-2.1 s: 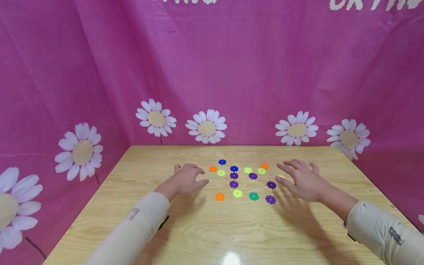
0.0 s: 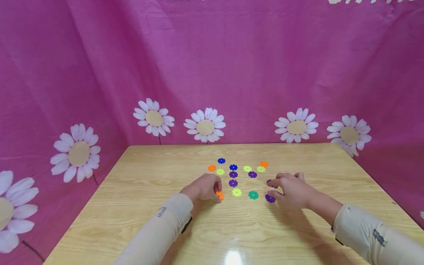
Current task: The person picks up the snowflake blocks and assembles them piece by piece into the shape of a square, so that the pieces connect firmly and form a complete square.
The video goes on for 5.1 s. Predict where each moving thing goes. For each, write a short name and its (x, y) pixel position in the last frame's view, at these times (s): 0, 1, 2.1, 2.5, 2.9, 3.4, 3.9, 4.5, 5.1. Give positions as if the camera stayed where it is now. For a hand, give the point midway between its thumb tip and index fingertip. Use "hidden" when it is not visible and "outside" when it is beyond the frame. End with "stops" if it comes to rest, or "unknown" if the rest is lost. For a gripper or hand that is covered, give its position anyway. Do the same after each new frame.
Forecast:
orange snowflake block: (220, 195) (230, 187) (240, 182) (241, 181) (242, 181) (243, 182) (240, 183) (239, 180) (236, 179)
purple snowflake block: (270, 198) (269, 198) (248, 184) (249, 181) (249, 181) (249, 179) (246, 178) stops
left hand: (223, 194) (232, 182) (241, 176) (242, 175) (243, 175) (246, 175) (244, 174) (242, 172) (241, 171)
right hand: (267, 188) (270, 196) (251, 183) (251, 180) (252, 180) (252, 180) (248, 176) (267, 171) (273, 182)

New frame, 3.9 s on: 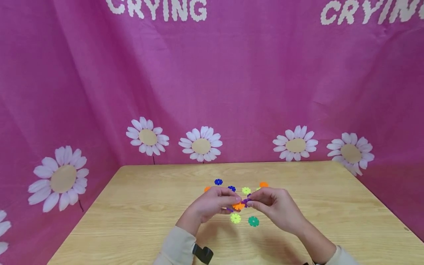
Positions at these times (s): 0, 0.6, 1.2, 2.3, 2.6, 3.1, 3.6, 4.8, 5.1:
purple snowflake block: (271, 205) (271, 205) (272, 205) (261, 195) (259, 197) (255, 199) (256, 199) (250, 204) (251, 199)
right hand: (247, 199) (267, 192) (274, 204) (264, 193) (261, 195) (259, 197) (258, 196) (253, 199) (254, 195)

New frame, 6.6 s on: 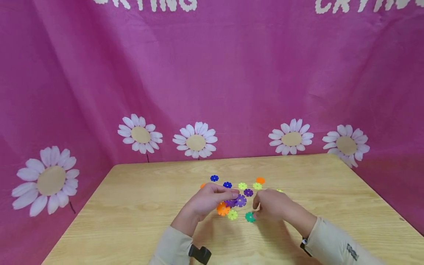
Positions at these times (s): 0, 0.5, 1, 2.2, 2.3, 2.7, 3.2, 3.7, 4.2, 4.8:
purple snowflake block: (240, 201) (240, 199) (237, 197) (238, 198) (238, 199) (238, 199) (236, 197) (237, 197) (234, 204) (228, 204)
green snowflake block: (250, 217) (248, 216) (248, 200) (248, 193) (248, 193) (248, 193) (245, 193) (244, 193) (244, 197) (239, 198)
right hand: (255, 212) (250, 214) (250, 196) (251, 190) (251, 189) (252, 192) (248, 191) (247, 191) (246, 193) (256, 195)

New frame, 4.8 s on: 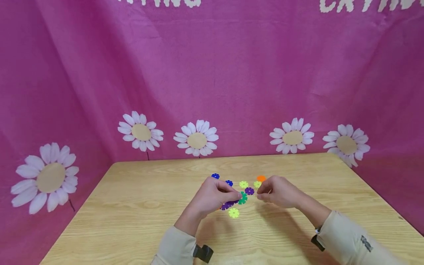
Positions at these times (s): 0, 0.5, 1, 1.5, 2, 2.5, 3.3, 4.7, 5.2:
yellow snowflake block: hidden hidden (278, 191) (277, 191) (271, 189) (260, 193) (251, 199) (248, 196) (248, 198)
right hand: (258, 194) (275, 188) (279, 190) (278, 189) (270, 187) (260, 191) (252, 194) (250, 191) (249, 193)

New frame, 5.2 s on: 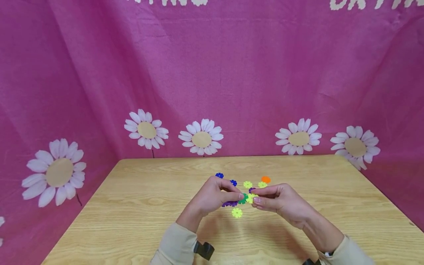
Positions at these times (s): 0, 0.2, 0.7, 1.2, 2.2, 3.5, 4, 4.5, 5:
purple snowflake block: (233, 203) (232, 203) (233, 203) (234, 204) (234, 219) (231, 216) stops
green snowflake block: (243, 199) (242, 199) (241, 199) (244, 201) (243, 214) (238, 209) stops
yellow snowflake block: (252, 199) (251, 199) (249, 199) (251, 200) (252, 210) (245, 205) stops
left hand: (244, 193) (244, 194) (244, 193) (246, 196) (249, 202) (243, 199) stops

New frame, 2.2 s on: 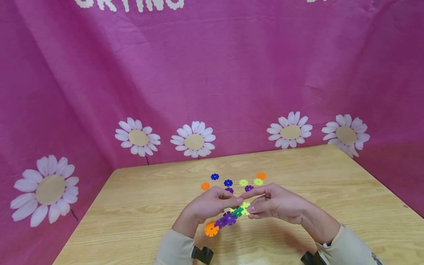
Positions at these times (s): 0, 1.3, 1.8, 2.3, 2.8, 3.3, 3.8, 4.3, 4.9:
purple snowflake block: (221, 223) (219, 222) (217, 221) (217, 220) (217, 221) (216, 218) (216, 215) (217, 214) (221, 215)
purple snowflake block: (229, 219) (226, 216) (226, 215) (225, 215) (225, 215) (224, 212) (224, 209) stops
green snowflake block: (238, 213) (233, 208) (232, 207) (232, 207) (231, 207) (229, 205) (229, 202) (227, 199) (230, 198)
yellow snowflake block: (246, 208) (239, 204) (238, 203) (238, 203) (238, 203) (236, 201) (235, 199) (233, 195) (235, 194)
purple snowflake block: (249, 188) (249, 188) (249, 188) (246, 189) (243, 191) (239, 192) (244, 194) stops
left hand: (243, 201) (236, 198) (235, 198) (234, 197) (235, 197) (230, 197) (233, 194) (228, 191) (230, 191)
right hand: (246, 200) (253, 196) (249, 188) (248, 188) (245, 187) (243, 190) stops

